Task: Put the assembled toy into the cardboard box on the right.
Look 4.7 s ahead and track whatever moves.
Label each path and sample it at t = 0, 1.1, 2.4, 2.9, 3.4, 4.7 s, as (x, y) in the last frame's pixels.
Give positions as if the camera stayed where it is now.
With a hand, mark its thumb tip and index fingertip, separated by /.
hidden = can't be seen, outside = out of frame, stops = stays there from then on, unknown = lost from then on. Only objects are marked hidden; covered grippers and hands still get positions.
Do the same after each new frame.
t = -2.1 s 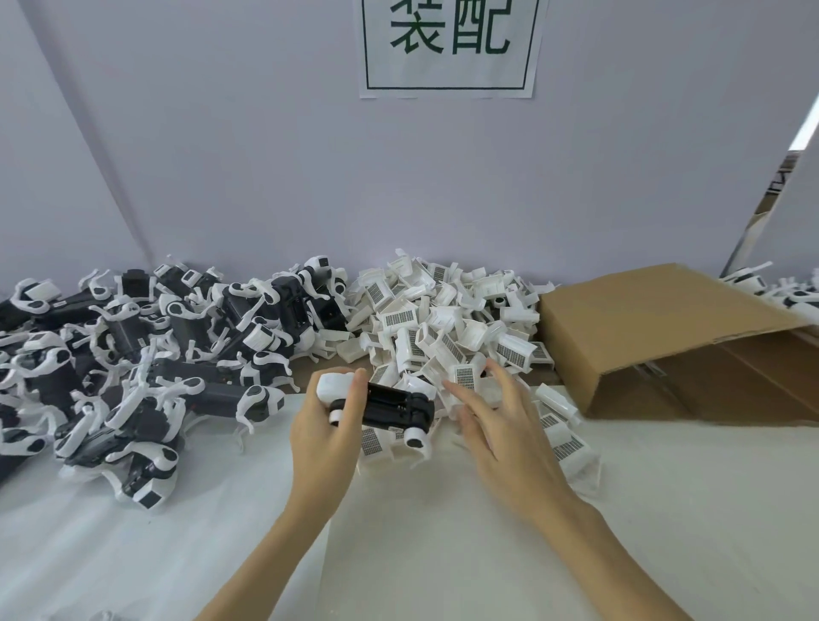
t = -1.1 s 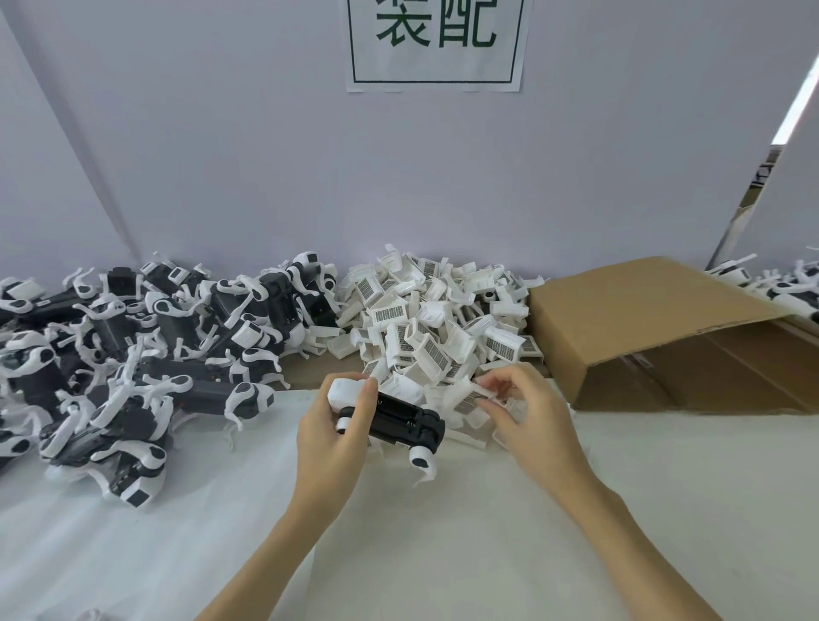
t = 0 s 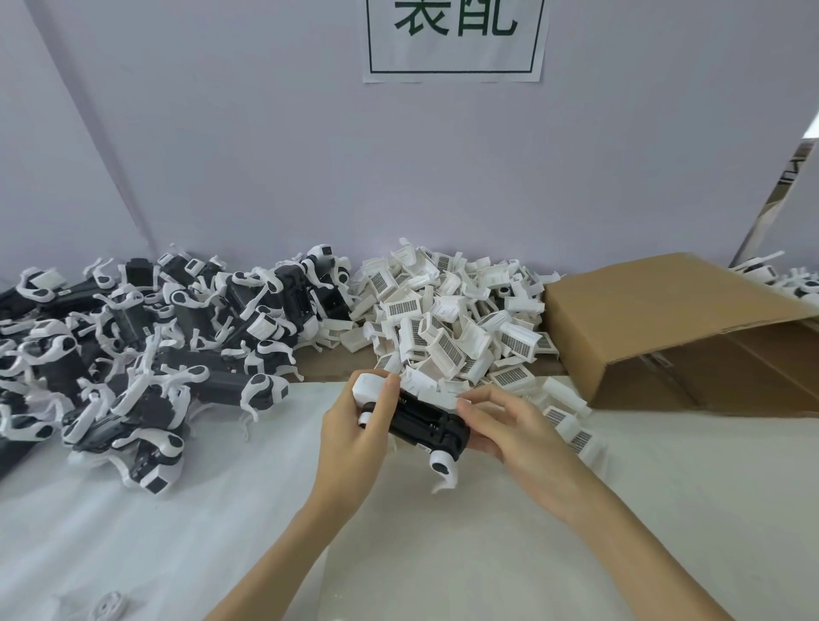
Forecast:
black and white toy dog body: (415, 420) (417, 417) (452, 427) (438, 406) (440, 414) (430, 426)
white vented cover: (442, 399) (422, 399) (471, 429) (445, 414) (444, 423) (443, 426)
left hand: (391, 377)/(399, 391) (368, 366)/(413, 375) (421, 424)/(454, 408) (432, 407)/(431, 368) (434, 408)/(438, 382) (442, 407)/(420, 388)
right hand: (459, 403)/(452, 407) (425, 443)/(429, 400) (471, 416)/(457, 407) (438, 418)/(455, 367) (442, 426)/(453, 361) (451, 408)/(427, 393)

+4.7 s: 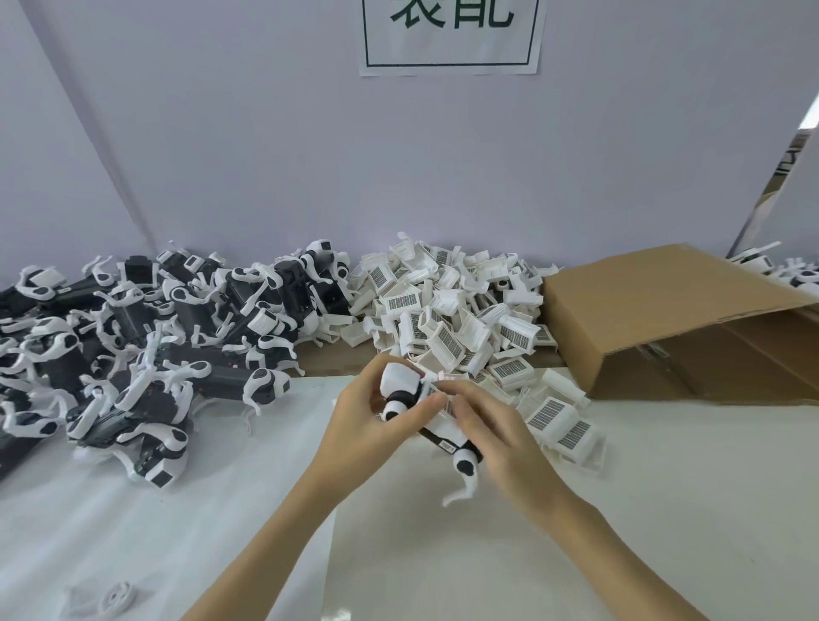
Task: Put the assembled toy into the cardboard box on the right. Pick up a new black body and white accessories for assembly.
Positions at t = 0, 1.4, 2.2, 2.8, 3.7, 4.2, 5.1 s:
black and white toy dog body: (431, 416) (426, 396) hidden hidden hidden hidden hidden
white vented cover: (444, 416) (437, 388) hidden hidden hidden hidden hidden
black and white toy dog body: hidden hidden hidden hidden (289, 311) (296, 296) (437, 359)
left hand: (443, 398)/(421, 379) (425, 374)/(424, 382) (375, 356)/(408, 388) (313, 360)/(294, 326) (327, 363)/(328, 333) (317, 299)/(304, 296) (407, 346)/(391, 331)
right hand: (452, 399)/(428, 384) (438, 415)/(433, 372) (555, 328)/(531, 338) (475, 393)/(467, 403) (476, 396)/(469, 406) (474, 398)/(466, 409) (461, 375)/(468, 357)

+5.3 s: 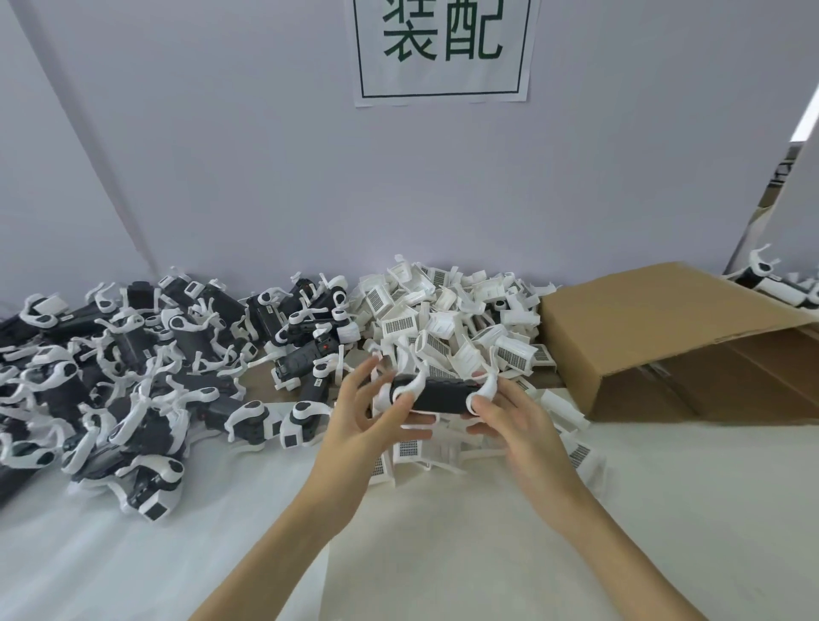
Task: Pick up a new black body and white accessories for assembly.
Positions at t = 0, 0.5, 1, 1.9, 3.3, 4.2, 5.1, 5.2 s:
black and white toy dog body: (438, 394) (432, 402) (416, 417) (433, 433) (421, 425) (445, 415) (408, 436) (410, 433)
left hand: (409, 395)/(385, 354) (403, 417)/(392, 370) (389, 403)/(389, 408) (449, 459)/(427, 382) (396, 416)/(384, 379) (361, 381)/(411, 403) (398, 458)/(389, 399) (401, 456)/(390, 397)
right hand: (473, 400)/(465, 386) (457, 411)/(462, 367) (476, 404)/(441, 383) (437, 448)/(424, 397) (446, 417)/(456, 376) (479, 428)/(457, 381) (423, 474)/(431, 399) (424, 472)/(432, 398)

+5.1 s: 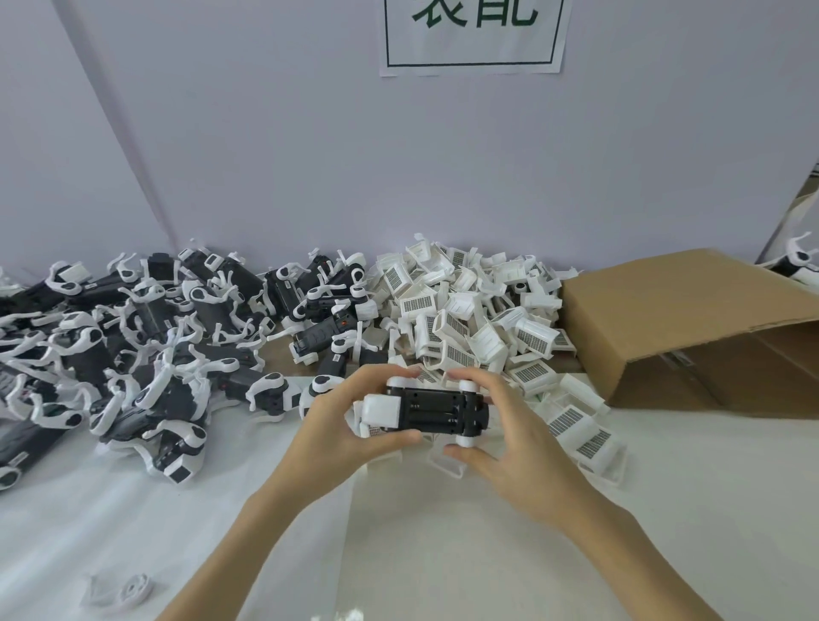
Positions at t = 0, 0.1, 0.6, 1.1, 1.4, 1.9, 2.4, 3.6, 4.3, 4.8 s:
black and white toy dog body: (429, 412) (431, 409) (446, 424) (456, 419) (424, 428) (428, 401) (376, 378) (425, 408) (433, 421) (434, 424)
white vented cover: hidden hidden hidden hidden hidden (430, 455) (439, 447) (500, 379) (509, 376) (497, 387)
left hand: (418, 433)/(410, 375) (422, 431)/(412, 373) (479, 455)/(435, 392) (442, 406)/(458, 385) (406, 381)/(408, 402) (412, 380)/(400, 379) (351, 360)/(360, 378) (409, 386)/(398, 394) (418, 402)/(407, 402) (423, 404)/(409, 402)
right hand: (442, 450)/(453, 376) (444, 448)/(454, 375) (443, 449)/(446, 383) (454, 436)/(452, 379) (430, 459)/(438, 394) (455, 395)/(451, 390) (438, 469)/(441, 456) (501, 385)/(502, 384) (508, 368)/(513, 365) (495, 380)/(500, 398)

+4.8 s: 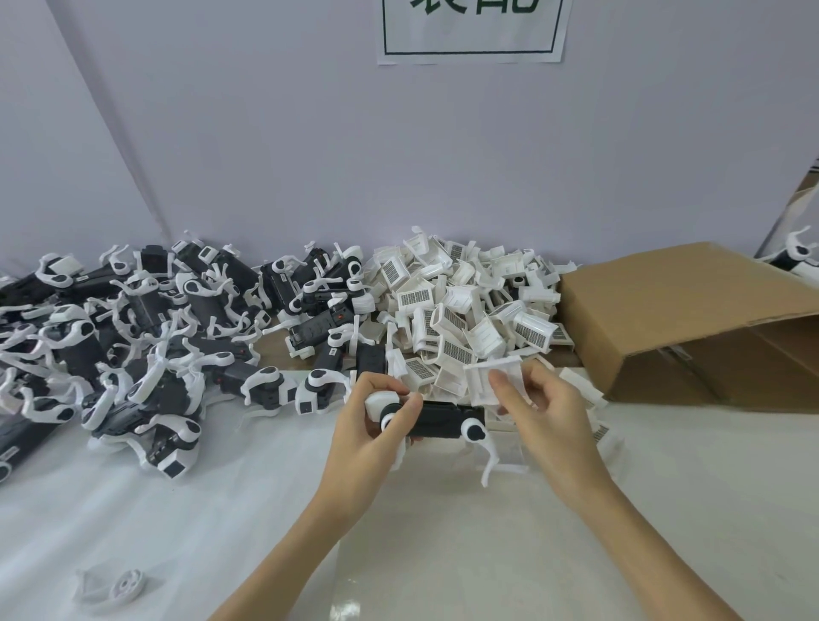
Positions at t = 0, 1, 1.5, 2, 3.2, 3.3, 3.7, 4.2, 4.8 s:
black and white toy dog body: (431, 419) (425, 422) (443, 406) (439, 401) (435, 408) (436, 408) (437, 409) (439, 426) (429, 409)
white vented cover: (495, 382) (433, 410) (447, 394) (444, 391) (444, 414) stops
left hand: (420, 398)/(407, 397) (406, 395)/(410, 386) (442, 411)/(434, 375) (440, 407)/(436, 378) (426, 401)/(418, 367) (430, 405)/(421, 368) (433, 410)/(421, 373) (446, 424)/(425, 385) (456, 422)/(434, 386)
right hand: (493, 374)/(498, 392) (427, 448)/(418, 378) (444, 421)/(461, 376) (443, 424)/(447, 376) (449, 410)/(444, 387) (449, 411)/(441, 388) (437, 432)/(439, 399) (466, 401)/(443, 389) (443, 437)/(436, 378)

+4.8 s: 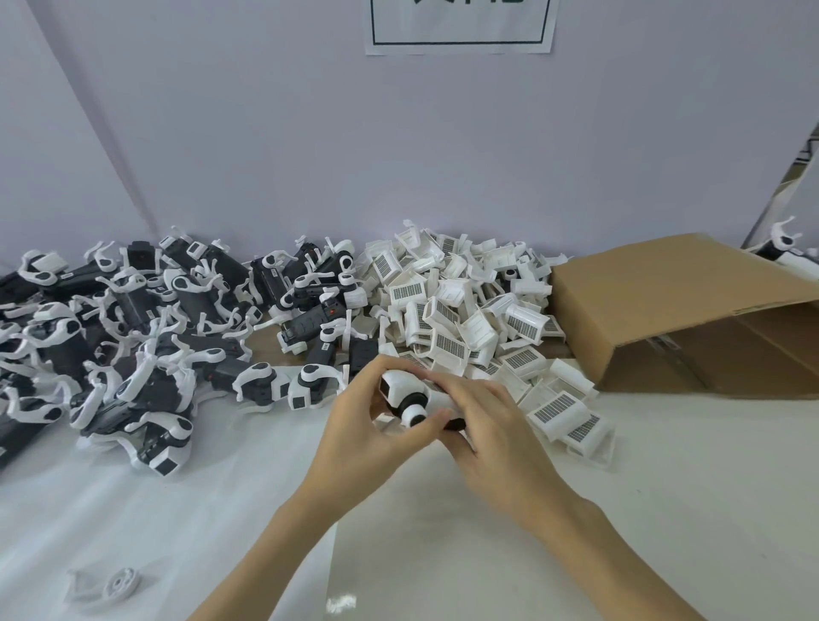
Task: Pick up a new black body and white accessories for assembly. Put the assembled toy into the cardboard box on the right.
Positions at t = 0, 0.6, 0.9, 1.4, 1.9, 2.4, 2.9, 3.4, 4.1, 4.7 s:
black and white toy dog body: (422, 402) (438, 395) (439, 397) (423, 404) (393, 402) (408, 390) (399, 402) (674, 181) hidden hidden
white vented cover: (442, 405) (437, 401) (435, 400) (431, 397) (387, 404) (412, 390) (411, 395) hidden hidden hidden
black and white toy dog body: (363, 353) (363, 353) (363, 353) (363, 353) (363, 353) (363, 353) (363, 353) (363, 353) (364, 356) (399, 345)
left hand: (449, 414)/(427, 379) (467, 414)/(440, 364) (452, 397)/(442, 371) (408, 364)/(409, 368) (356, 337)/(377, 354) (410, 390)/(397, 351) (395, 375)/(379, 390) (343, 350)/(383, 367) (393, 376)/(370, 377) (346, 334)/(370, 350)
right hand: (436, 430)/(429, 371) (440, 421)/(441, 356) (449, 416)/(433, 367) (429, 429)/(432, 369) (419, 432)/(425, 366) (437, 415)/(447, 351) (427, 420)/(424, 390) (683, 232)/(615, 238) (500, 359)/(474, 377) (480, 365)/(468, 352)

